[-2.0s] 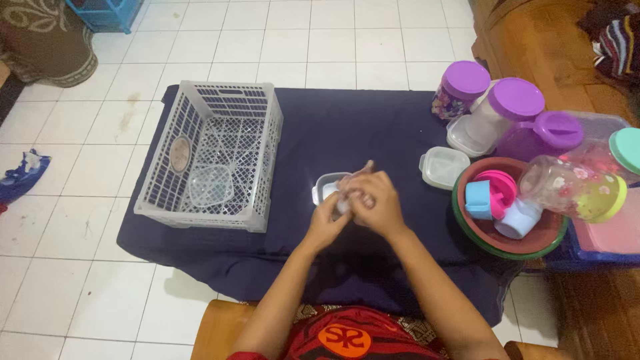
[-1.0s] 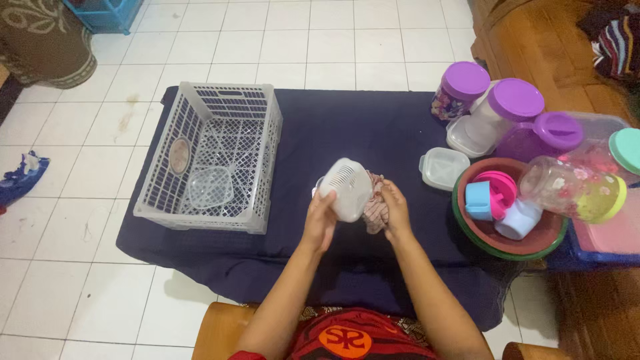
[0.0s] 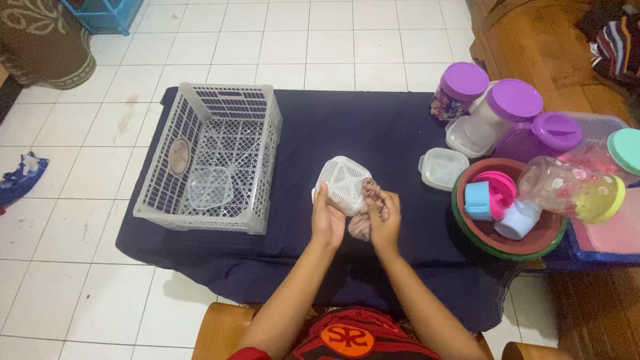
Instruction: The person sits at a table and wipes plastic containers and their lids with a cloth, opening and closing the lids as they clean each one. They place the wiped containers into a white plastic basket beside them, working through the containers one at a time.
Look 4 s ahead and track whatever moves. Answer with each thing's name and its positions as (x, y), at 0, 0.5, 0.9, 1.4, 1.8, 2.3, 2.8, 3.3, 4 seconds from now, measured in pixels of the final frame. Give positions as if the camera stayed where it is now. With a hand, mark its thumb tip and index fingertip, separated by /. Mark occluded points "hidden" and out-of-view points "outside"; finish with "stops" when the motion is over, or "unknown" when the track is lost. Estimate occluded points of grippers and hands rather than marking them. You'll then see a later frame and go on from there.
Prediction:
white slotted plastic strainer insert: (345, 185) (347, 184) (348, 184) (342, 184) (346, 201) (345, 196) (342, 189) (351, 182) (356, 199)
pink patterned wiping cloth: (364, 212) (354, 209) (352, 205) (351, 204) (354, 195) (353, 194) (362, 206) (360, 211) (371, 194)
left hand: (320, 185)/(331, 176) (335, 188)/(345, 183) (328, 192)/(354, 188) (321, 189)/(356, 191) (330, 192)/(356, 188) (334, 189)/(355, 187) (321, 188)/(339, 177) (341, 193)/(350, 186) (356, 207)/(359, 196)
right hand: (369, 201)/(374, 193) (352, 209)/(352, 195) (343, 213)/(344, 200) (345, 209)/(343, 199) (349, 192)/(349, 184) (347, 186)/(351, 179) (355, 205)/(359, 201) (355, 202)/(363, 191) (365, 178)/(371, 173)

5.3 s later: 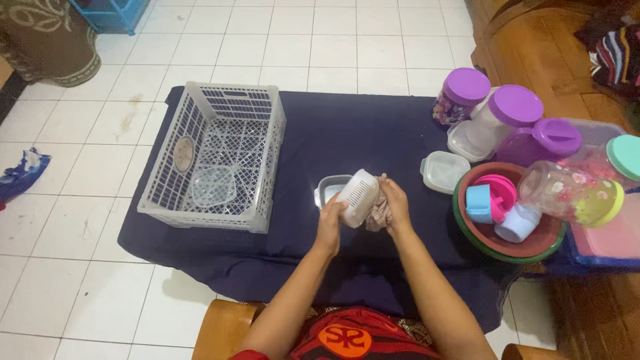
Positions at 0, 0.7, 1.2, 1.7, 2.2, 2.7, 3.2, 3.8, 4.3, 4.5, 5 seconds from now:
white slotted plastic strainer insert: (358, 198) (359, 203) (363, 207) (353, 208) (351, 214) (321, 183) (234, 177) (233, 204) stops
pink patterned wiping cloth: (379, 210) (383, 209) (388, 207) (357, 201) (368, 197) (379, 217) (382, 224) (385, 223) (382, 223) (385, 214) (366, 203)
small clear plastic container: (333, 193) (333, 193) (333, 193) (333, 193) (333, 193) (333, 193) (333, 193) (333, 193) (342, 193) (345, 185) (351, 198)
left hand: (343, 202)/(355, 192) (340, 204)/(353, 194) (354, 219)/(357, 207) (365, 222)/(358, 205) (360, 223)/(354, 207) (315, 200)/(311, 188) (238, 184)/(231, 171) (350, 215)/(350, 191) (348, 216)/(352, 208) (349, 198)/(348, 189) (346, 202)/(352, 195)
right hand: (384, 180)/(375, 181) (383, 178)/(377, 182) (374, 184)/(379, 179) (353, 210)/(357, 201) (359, 202)/(364, 198) (380, 197)/(381, 195) (381, 204)/(384, 204) (383, 203)/(385, 203) (382, 204)/(384, 203) (390, 195)/(389, 194) (365, 179)/(370, 174)

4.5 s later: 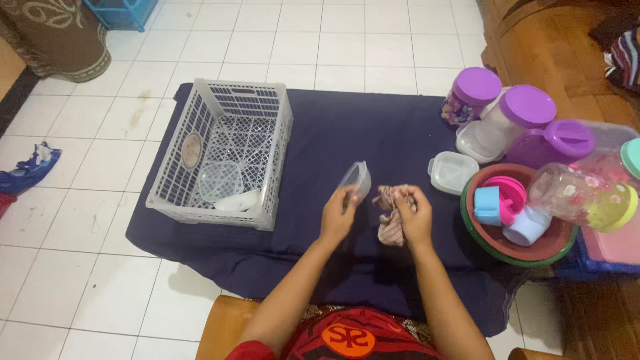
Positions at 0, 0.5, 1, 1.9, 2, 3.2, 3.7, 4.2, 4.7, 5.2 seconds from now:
pink patterned wiping cloth: (391, 214) (372, 203) (372, 202) (361, 196) (357, 195) (351, 202) (385, 180) (363, 186) (366, 181) (369, 188)
small clear plastic container: (354, 185) (361, 198) (361, 200) (352, 196) (348, 192) (346, 185) (352, 197) (347, 197) (349, 196) (352, 204)
left hand: (355, 197)/(354, 188) (351, 201)/(357, 194) (351, 202)/(358, 196) (337, 192)/(355, 192) (335, 192)/(356, 189) (329, 182)/(341, 181) (330, 190)/(341, 194) (327, 190)/(337, 198) (331, 189)/(340, 200) (340, 198)/(335, 209)
right hand: (396, 194)/(395, 194) (372, 178)/(377, 174) (373, 183)/(375, 182) (352, 202)/(358, 196) (350, 203)/(356, 197) (347, 212)/(346, 201) (393, 167)/(400, 163) (354, 191)/(360, 182) (360, 183)/(366, 171) (363, 183)/(368, 176)

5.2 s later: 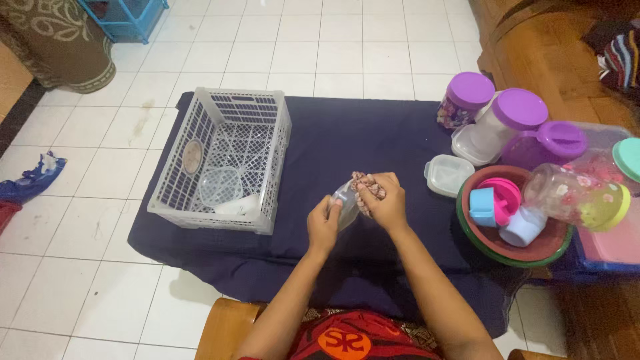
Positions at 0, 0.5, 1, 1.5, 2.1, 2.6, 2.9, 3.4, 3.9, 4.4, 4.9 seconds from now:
pink patterned wiping cloth: (366, 190) (366, 192) (368, 188) (343, 201) (383, 196) (381, 195) (377, 196) (372, 212) (367, 182) (359, 194) (358, 199)
small clear plastic container: (347, 204) (348, 206) (349, 205) (344, 189) (342, 197) (347, 197) (345, 201) (346, 194) (358, 201) (360, 201) (363, 204)
left hand: (338, 200)/(334, 212) (340, 202)/(334, 213) (344, 200)/(340, 210) (320, 188)/(345, 182) (314, 203)/(336, 185) (316, 198)/(334, 200) (317, 189)/(331, 192) (326, 179)/(326, 172) (350, 200)/(340, 174) (346, 199)/(342, 176) (345, 199)/(344, 180)
right hand: (360, 185)/(365, 178) (359, 188)/(364, 182) (362, 182)/(368, 176) (337, 219)/(340, 209) (377, 193)/(385, 187) (379, 183)/(381, 178) (365, 188)/(368, 177) (362, 217)/(364, 200) (359, 182)/(375, 168) (352, 212)/(345, 194) (354, 214)/(347, 201)

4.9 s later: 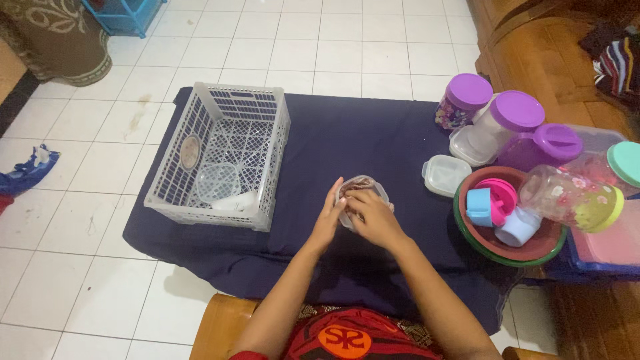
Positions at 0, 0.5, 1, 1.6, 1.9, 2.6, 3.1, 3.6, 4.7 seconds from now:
pink patterned wiping cloth: (356, 198) (358, 199) (356, 201) (355, 204) (354, 199) (370, 192) (365, 186) (365, 190) (384, 194)
left hand: (344, 199)/(342, 179) (349, 203)/(346, 181) (346, 207)/(343, 181) (347, 208)/(344, 183) (345, 206)/(341, 180) (350, 205)/(345, 183) (353, 211)/(348, 186) (355, 212)/(349, 189) (342, 204)/(341, 181)
right hand: (352, 214)/(346, 200) (354, 210)/(348, 199) (356, 211)/(347, 196) (351, 209)/(350, 193) (349, 206)/(357, 185) (368, 188)/(367, 176) (366, 188)/(367, 175) (364, 192)/(367, 178) (379, 186)/(385, 176)

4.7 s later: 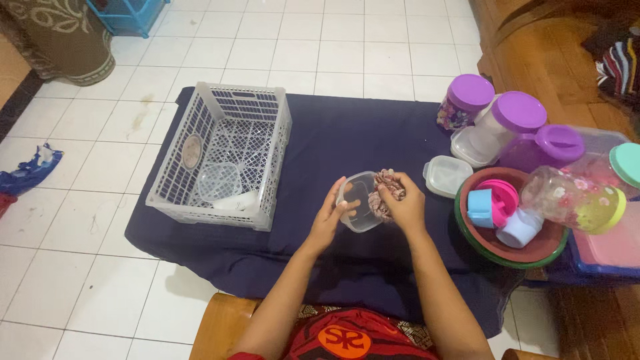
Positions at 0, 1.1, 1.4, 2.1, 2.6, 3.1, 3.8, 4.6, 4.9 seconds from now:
pink patterned wiping cloth: (386, 194) (356, 213) (375, 207) (359, 209) (360, 208) (356, 199) (356, 210) (357, 220) (373, 201)
small clear plastic container: (361, 202) (353, 186) (360, 194) (360, 199) (363, 201) (357, 195) (361, 203) (365, 208) (342, 197)
left hand: (344, 203)/(342, 180) (332, 191)/(323, 175) (346, 199)/(340, 177) (344, 200)/(343, 181) (347, 198)/(347, 178) (340, 196)/(337, 177) (342, 200)/(340, 182) (344, 203)/(341, 186) (325, 193)/(319, 178)
right hand: (381, 186)/(387, 176) (355, 217)/(360, 204) (368, 205)/(370, 193) (359, 214)/(351, 198) (364, 222)/(351, 199) (354, 203)/(360, 184) (351, 208)/(354, 195) (351, 208)/(351, 197) (375, 189)/(379, 182)

